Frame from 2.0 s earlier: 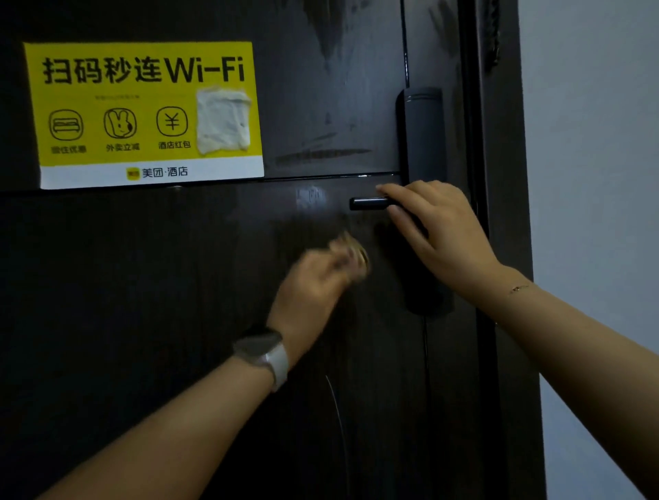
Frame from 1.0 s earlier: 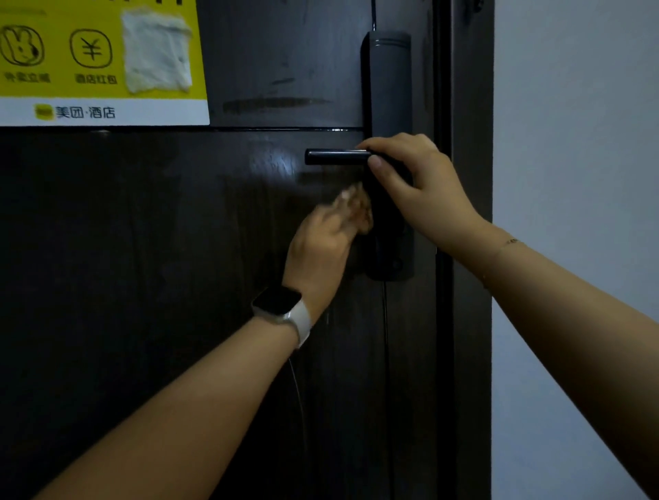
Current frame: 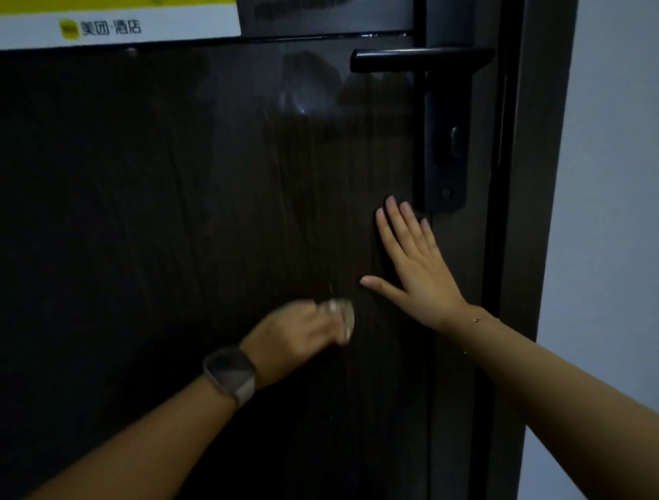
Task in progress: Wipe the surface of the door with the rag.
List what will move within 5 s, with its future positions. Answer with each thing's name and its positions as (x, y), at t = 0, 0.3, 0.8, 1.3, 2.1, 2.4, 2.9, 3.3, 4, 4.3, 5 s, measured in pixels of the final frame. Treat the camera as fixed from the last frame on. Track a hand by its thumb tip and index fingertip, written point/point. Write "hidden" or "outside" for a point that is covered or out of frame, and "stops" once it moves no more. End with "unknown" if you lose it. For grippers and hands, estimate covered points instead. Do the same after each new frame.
checkered rag: (341, 319) (338, 288) (327, 238) (351, 377) (406, 200) (430, 329) (405, 328) (239, 151) (231, 100) (263, 263) (231, 292)
left hand: (333, 321)/(340, 322) (331, 304)/(341, 294) (317, 254)/(326, 229) (347, 380)/(351, 383) (391, 219)/(403, 201) (427, 330)/(427, 334) (396, 341)/(409, 330) (242, 172)/(242, 155) (233, 118)/(234, 102) (258, 279)/(271, 263) (222, 304)/(241, 294)
right hand: (362, 274)/(381, 209) (360, 276)/(381, 210) (389, 290)/(393, 227) (394, 304)/(409, 243) (441, 267)/(451, 223) (450, 264)/(452, 223) (450, 278)/(451, 227) (358, 305)/(332, 261) (344, 303)/(332, 252) stops

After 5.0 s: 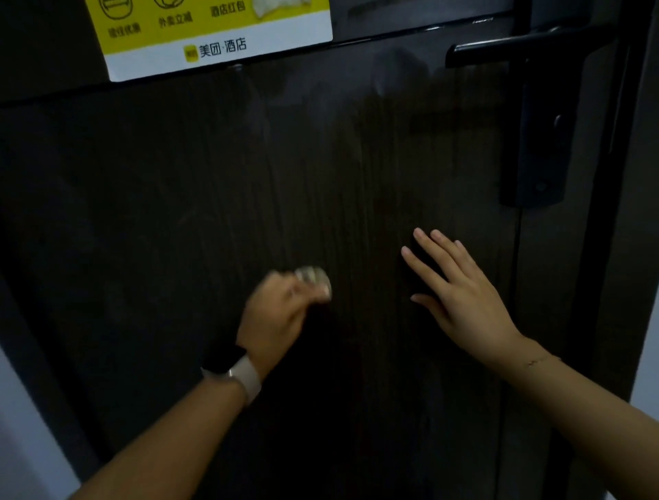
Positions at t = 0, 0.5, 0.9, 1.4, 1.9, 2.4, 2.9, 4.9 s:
checkered rag: (314, 281) (324, 357) (374, 498) (420, 459) (417, 480) outside outside hidden
left hand: (307, 292)/(323, 284) (319, 372)/(328, 362) (379, 497)/(379, 482) (370, 447)/(376, 428) (384, 388)/(402, 366) stops
right hand: (418, 299)/(408, 247) (415, 355)/(410, 320) (403, 496)/(400, 473) (437, 459)/(451, 444) (423, 475)/(426, 463) outside outside unknown

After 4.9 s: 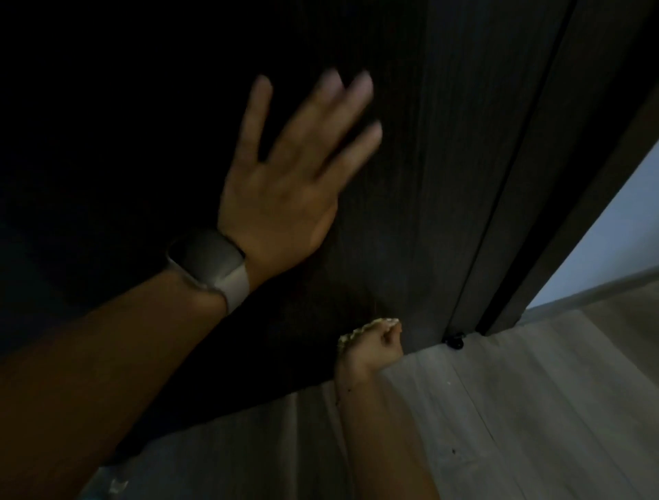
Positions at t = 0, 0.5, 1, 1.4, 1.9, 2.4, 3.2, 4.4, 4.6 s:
checkered rag: hidden hidden (396, 331) (366, 300) (392, 308) (433, 309) (412, 310) (309, 428) (315, 431)

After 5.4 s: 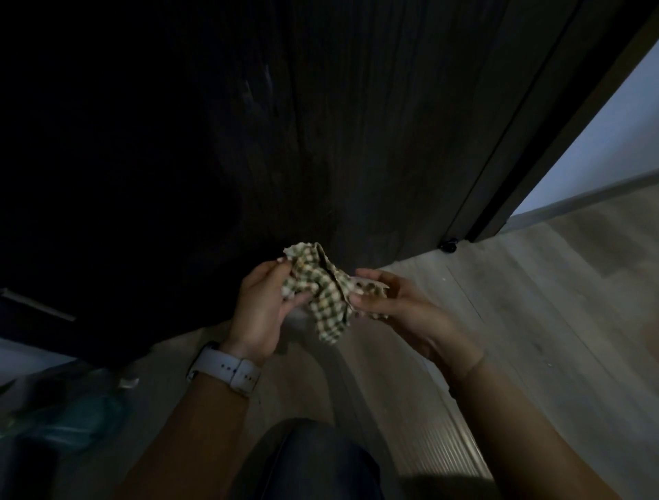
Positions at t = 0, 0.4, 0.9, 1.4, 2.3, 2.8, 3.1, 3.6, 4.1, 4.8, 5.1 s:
checkered rag: (325, 290) (326, 293) (421, 218) (413, 170) (309, 221) (399, 266) (414, 247) (442, 212) (475, 172) outside outside
left hand: (287, 259)/(299, 254) (305, 265)/(313, 265) (313, 235)/(311, 220) (289, 225)/(276, 163) (262, 218)/(276, 169) (370, 225)/(405, 193) (414, 162)/(456, 118) (403, 175)/(455, 116) (415, 176)/(458, 117) outside outside
right hand: (352, 299)/(351, 273) (334, 299)/(328, 282) (440, 226)/(436, 228) (392, 190)/(401, 180) (307, 234)/(307, 229) (408, 259)/(418, 254) unknown

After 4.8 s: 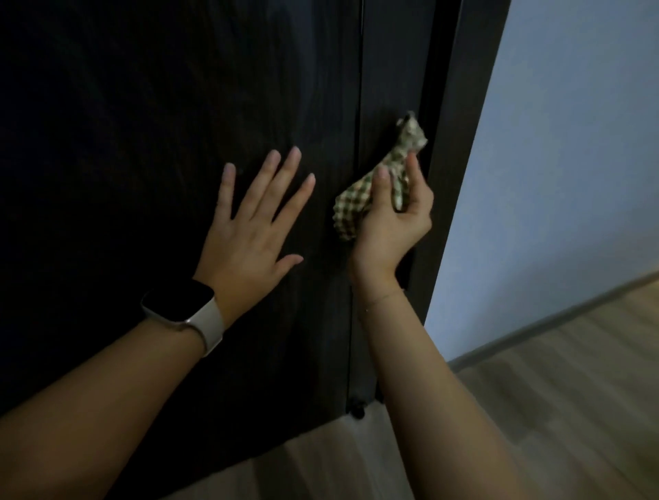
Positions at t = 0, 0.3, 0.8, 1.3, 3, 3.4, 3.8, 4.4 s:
checkered rag: (380, 179) (383, 257) (394, 214) (412, 163) (371, 310) (383, 179) outside (355, 128)
left hand: (295, 254)/(304, 170) (287, 267)/(300, 167) (288, 270)/(299, 167) (287, 269)/(299, 168) (324, 254)/(335, 212) (322, 249)/(341, 202) (309, 148)/(300, 11) (304, 155)/(300, 11)
right hand: (381, 176)/(403, 160) (370, 260)/(389, 251) (381, 231)/(399, 219) (403, 189)/(411, 169) (362, 306)/(379, 297) (387, 208)/(389, 175) (428, 53)/outside (386, 151)/(365, 112)

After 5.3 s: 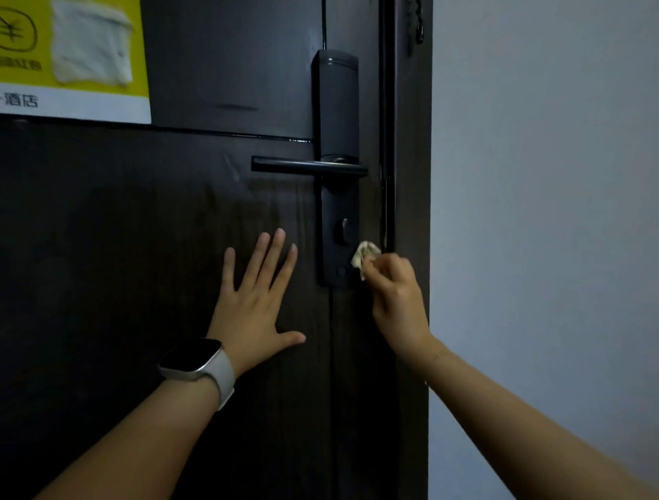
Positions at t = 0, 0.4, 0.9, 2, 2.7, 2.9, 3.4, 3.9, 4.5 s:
checkered rag: (364, 257) (363, 84) (365, 89) (281, 204) (317, 335) (318, 425) (265, 318) (275, 446) outside
left hand: (299, 341)/(284, 245) (298, 345)/(284, 248) (298, 347)/(283, 250) (236, 349)/(211, 261) (224, 429)/(218, 345) (220, 432)/(217, 348) (178, 471)/(167, 378) (175, 472)/(164, 384) outside/(166, 448)
right hand: (382, 286)/(366, 257) (379, 114)/(363, 108) (381, 126)/(370, 110) (288, 219)/(279, 191) (325, 343)/(304, 318) (325, 437)/(307, 405) (278, 321)/(269, 301) (289, 460)/(284, 432) outside

